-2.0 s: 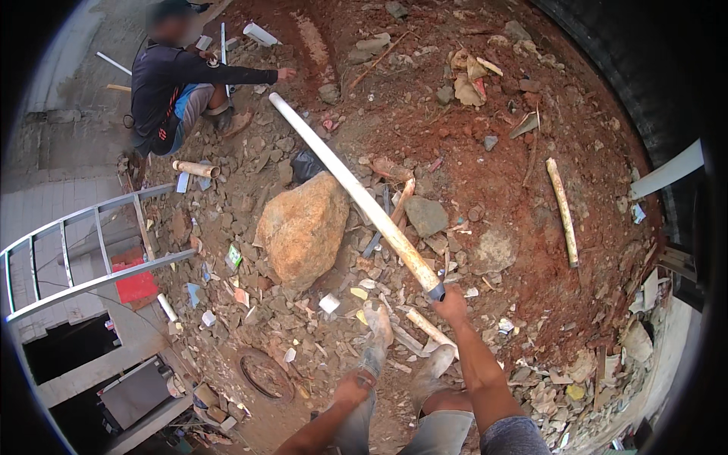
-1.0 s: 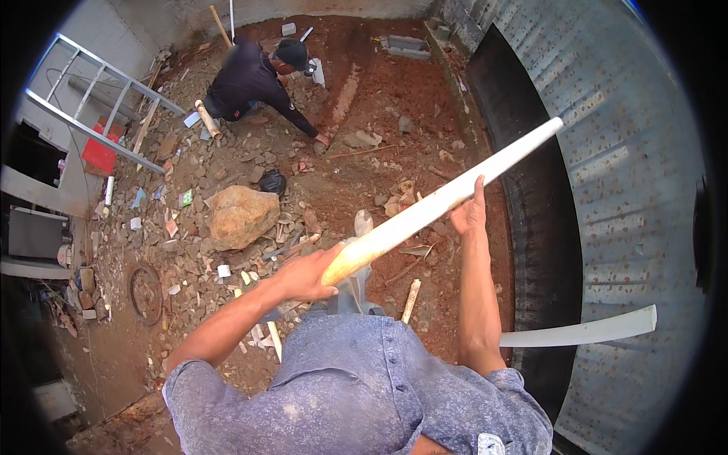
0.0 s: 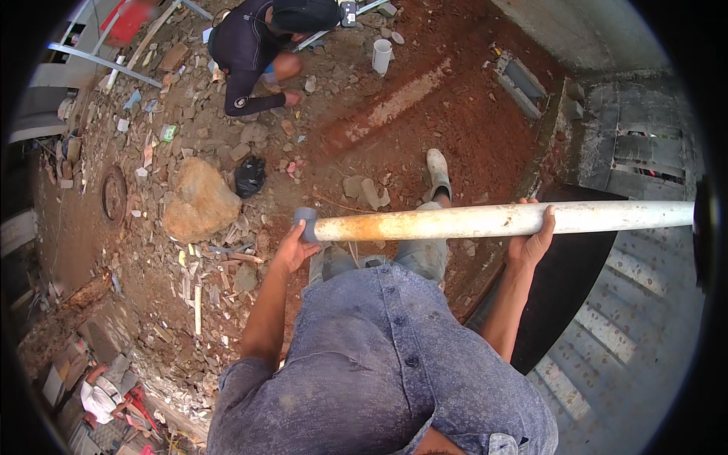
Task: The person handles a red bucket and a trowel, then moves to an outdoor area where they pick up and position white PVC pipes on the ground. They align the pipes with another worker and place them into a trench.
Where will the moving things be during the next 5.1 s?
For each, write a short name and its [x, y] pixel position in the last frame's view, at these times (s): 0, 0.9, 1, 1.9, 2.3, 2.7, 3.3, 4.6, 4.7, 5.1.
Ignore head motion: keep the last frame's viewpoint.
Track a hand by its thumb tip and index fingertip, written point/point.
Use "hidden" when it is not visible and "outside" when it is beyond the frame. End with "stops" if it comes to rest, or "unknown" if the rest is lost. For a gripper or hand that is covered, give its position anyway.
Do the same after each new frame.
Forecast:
thick stained white PVC pipe with grey elbow: [483, 221] [539, 114] [536, 107] [490, 93] [501, 109] [453, 108] [403, 90] [399, 81] [402, 80] [397, 83]
left hand: [302, 221]/[309, 222] [446, 213]/[425, 217] [450, 215]/[432, 219] [394, 134]/[398, 136] [391, 157]/[398, 159] [383, 139]/[384, 146] [340, 128]/[341, 129] [341, 117]/[342, 118] [345, 114]/[346, 116] [340, 121]/[341, 122]
right hand: [552, 210]/[543, 203] [553, 77]/[544, 79] [549, 67]/[539, 69] [501, 74]/[498, 84] [557, 67]/[552, 78] [509, 62]/[507, 71] [453, 54]/[450, 57] [459, 37]/[456, 39] [464, 38]/[461, 40] [458, 38]/[456, 39]

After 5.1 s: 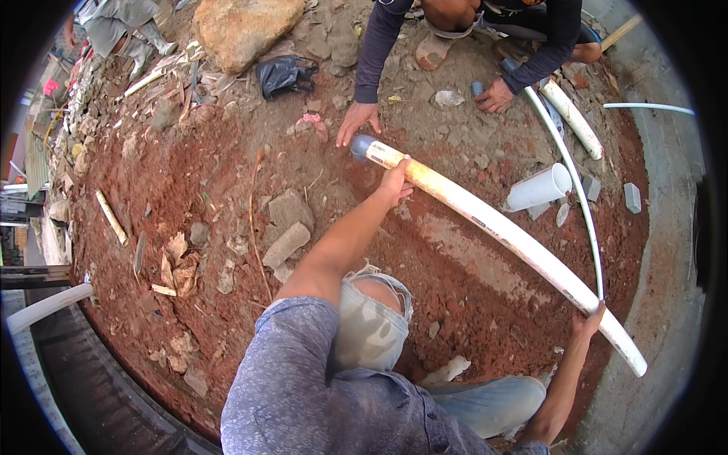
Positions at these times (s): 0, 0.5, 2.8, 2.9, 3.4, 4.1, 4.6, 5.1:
thick stained white PVC pipe with grey elbow: [507, 233] [521, 233] [519, 243] [518, 245] [513, 238] [493, 203] [452, 194] [443, 193]
left hand: [408, 157]/[408, 167] [343, 160]/[344, 160] [414, 156]/[413, 169] [413, 159]/[413, 171] [410, 151]/[410, 163] [383, 130]/[373, 135] [368, 133]/[346, 142] [366, 134]/[343, 142]
right hand: [604, 300]/[597, 298] [603, 282]/[597, 279] [618, 313]/[611, 310] [617, 313]/[611, 311] [614, 310]/[607, 307] [598, 274]/[589, 272] [552, 256]/[544, 256] [547, 254]/[539, 255]

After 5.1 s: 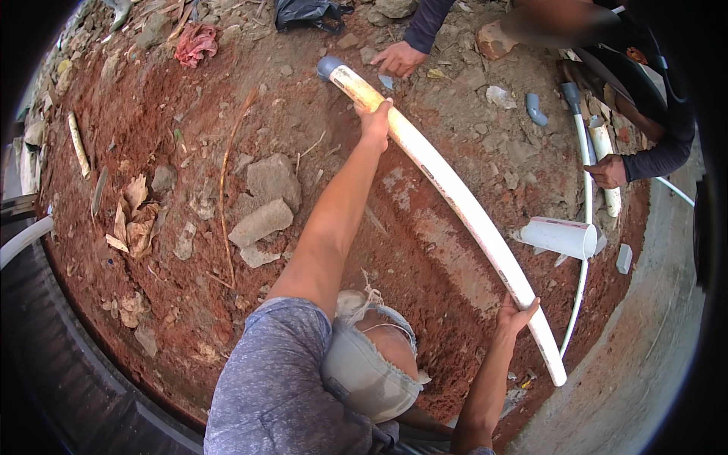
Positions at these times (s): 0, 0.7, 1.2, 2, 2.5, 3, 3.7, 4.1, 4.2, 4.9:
thick stained white PVC pipe with grey elbow: [457, 199] [457, 189] [455, 183] [443, 202] [438, 193] [448, 229] [434, 199] [433, 202] [428, 200] [428, 205]
left hand: [389, 101]/[356, 102] [390, 98]/[356, 104] [387, 98]/[351, 106] [381, 106]/[361, 109] [384, 104]/[356, 107] [375, 113]/[367, 116] [380, 114]/[356, 118] [384, 115]/[357, 120] [382, 115]/[356, 120] [374, 110]/[361, 115]
right hand: [540, 297]/[530, 292] [543, 296]/[535, 290] [546, 295]/[538, 289] [519, 302]/[512, 295] [516, 290]/[507, 283] [498, 285]/[486, 283] [513, 292]/[503, 289] [499, 283]/[486, 280] [494, 281]/[482, 279] [465, 282]/[479, 283]

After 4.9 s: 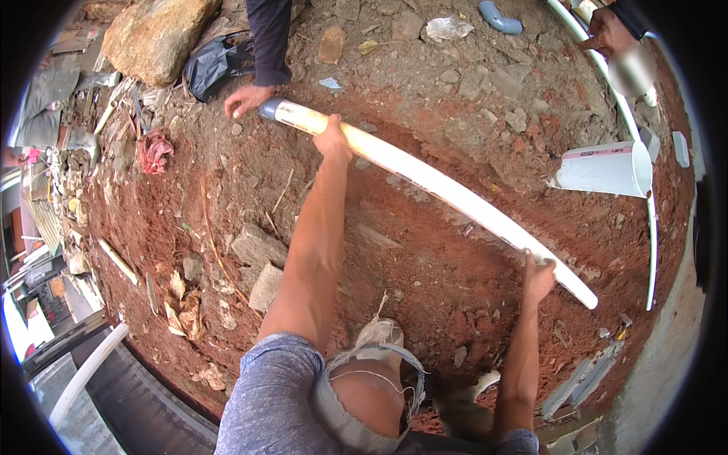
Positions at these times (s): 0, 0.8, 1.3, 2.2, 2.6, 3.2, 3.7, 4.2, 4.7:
thick stained white PVC pipe with grey elbow: [438, 184] [429, 185] [436, 184] [440, 177] [467, 198] [421, 158] [445, 169] [473, 187] [483, 195]
left hand: [330, 117]/[325, 127] [327, 119]/[311, 138] [323, 114]/[321, 123] [287, 104]/[298, 113] [262, 111]/[273, 121] [250, 136]/[266, 139] [319, 119]/[315, 135] [319, 124]/[325, 133] [411, 177]/[411, 175]
right hand: [517, 248]/[534, 242] [497, 252]/[498, 222] [507, 244]/[514, 218] [489, 216]/[492, 188] [480, 207]/[493, 187] [525, 174]/[519, 179] [580, 221]/[571, 218] [571, 217]/[558, 216] [556, 236]/[573, 250]

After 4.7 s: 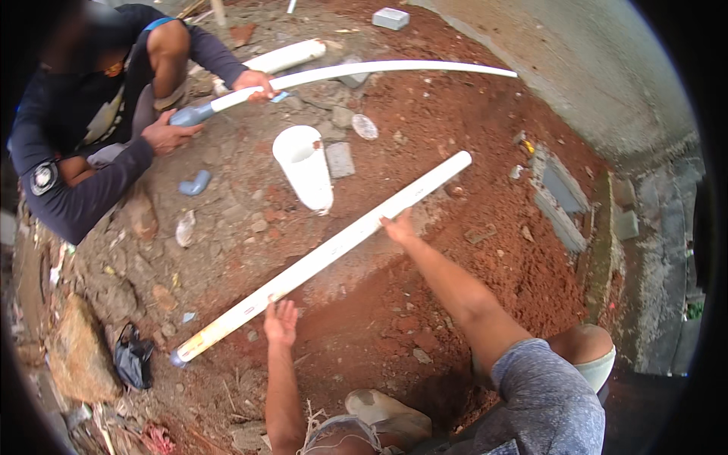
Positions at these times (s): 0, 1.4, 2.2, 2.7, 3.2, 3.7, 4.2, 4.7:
thin white PVC pipe with grey reducer: [347, 69] [347, 69] [410, 65] outside [505, 120] hidden hidden hidden
left hand: [265, 302]/[271, 300] [244, 321]/[232, 304] [208, 124]/[205, 60] unknown
right hand: [377, 215]/[402, 201] [353, 131]/[354, 134] [361, 58]/[351, 64] [524, 13]/outside [541, 67]/[558, 71] unknown

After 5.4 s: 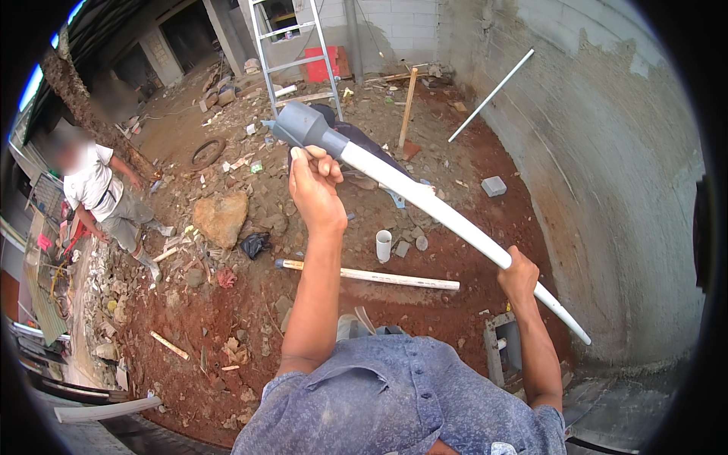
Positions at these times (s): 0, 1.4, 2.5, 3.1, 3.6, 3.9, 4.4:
thin white PVC pipe with grey reducer: [455, 223] [523, 234] [464, 321] [480, 287] [478, 287] [474, 286] [465, 290]
left hand: [298, 150]/[317, 156] [368, 271]/[373, 245] [395, 322]/[394, 314] [413, 293]/[414, 285] [419, 294]/[419, 286] [418, 296]/[421, 289] [429, 293]/[443, 286]

